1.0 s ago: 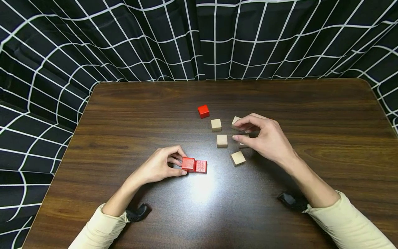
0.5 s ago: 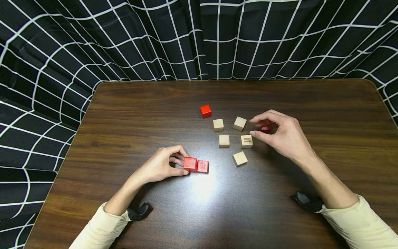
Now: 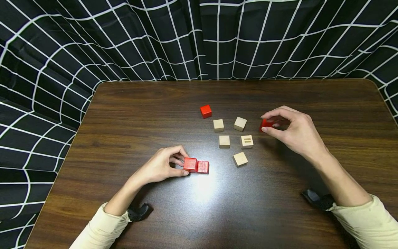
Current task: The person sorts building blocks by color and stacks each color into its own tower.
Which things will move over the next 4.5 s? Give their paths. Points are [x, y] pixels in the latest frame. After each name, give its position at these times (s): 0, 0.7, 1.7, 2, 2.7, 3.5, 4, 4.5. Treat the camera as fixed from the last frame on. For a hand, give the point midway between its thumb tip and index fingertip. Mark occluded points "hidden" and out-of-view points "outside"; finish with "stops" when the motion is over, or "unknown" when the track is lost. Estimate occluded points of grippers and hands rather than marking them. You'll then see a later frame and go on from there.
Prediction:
red cube block: [266, 125] [266, 125] [267, 126] [266, 126] [266, 126] [267, 123] [262, 125] [257, 130]

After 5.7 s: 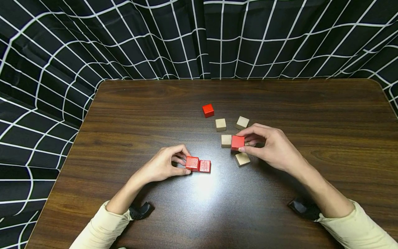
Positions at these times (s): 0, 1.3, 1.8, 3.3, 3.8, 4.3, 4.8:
red cube block: [238, 143] [218, 154] [213, 158] [204, 162] stops
right hand: [243, 144] [223, 156] [218, 160] [210, 165] stops

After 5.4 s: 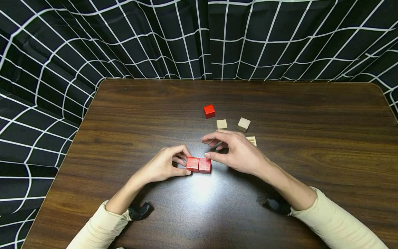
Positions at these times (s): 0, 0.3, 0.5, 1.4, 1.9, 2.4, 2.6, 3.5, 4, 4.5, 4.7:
right hand: [208, 148] [208, 137] [209, 131] [214, 112] [212, 109] [213, 108] [213, 108] [214, 112] [213, 109] [212, 114] [211, 118]

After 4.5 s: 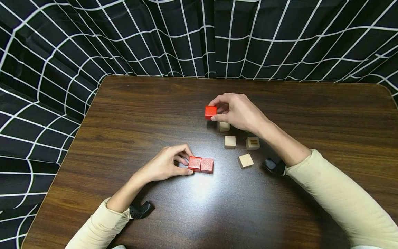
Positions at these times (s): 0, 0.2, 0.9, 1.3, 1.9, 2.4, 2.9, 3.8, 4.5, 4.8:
red cube block: [211, 113] [211, 116] [210, 127] [208, 135] [205, 147] [203, 155] [201, 160] stops
right hand: [215, 114] [214, 117] [214, 129] [212, 138] [210, 149] [209, 158] [206, 164] [206, 165] [208, 161] [219, 155]

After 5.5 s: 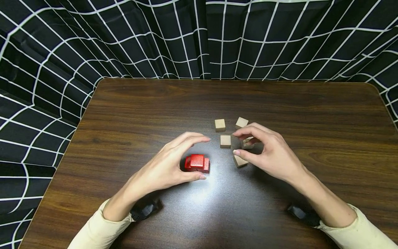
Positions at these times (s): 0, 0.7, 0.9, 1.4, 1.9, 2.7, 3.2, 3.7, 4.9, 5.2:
plain wooden cube block: [240, 160] [240, 160] [240, 160] [240, 160] [240, 160] [240, 160] [240, 160] [243, 162] [245, 168] [245, 169]
left hand: [211, 159] [242, 159] [250, 161] [256, 165] [256, 165] [253, 163] [251, 163] [250, 164] [247, 169] [247, 170]
right hand: [238, 145] [254, 147] [257, 148] [259, 152] unknown

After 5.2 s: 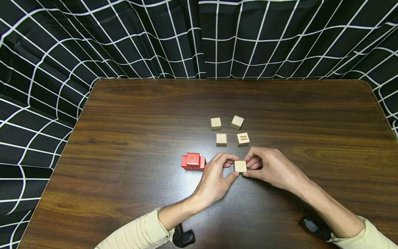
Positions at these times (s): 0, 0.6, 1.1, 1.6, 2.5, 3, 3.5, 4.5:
wooden cube block with equals sign: [243, 139] [243, 139] [243, 139] [243, 139] [243, 139] [244, 140] [247, 141] [254, 152]
right hand: [249, 170] [248, 167] [252, 148] [254, 139] [249, 139] [250, 140] [253, 142] [259, 152]

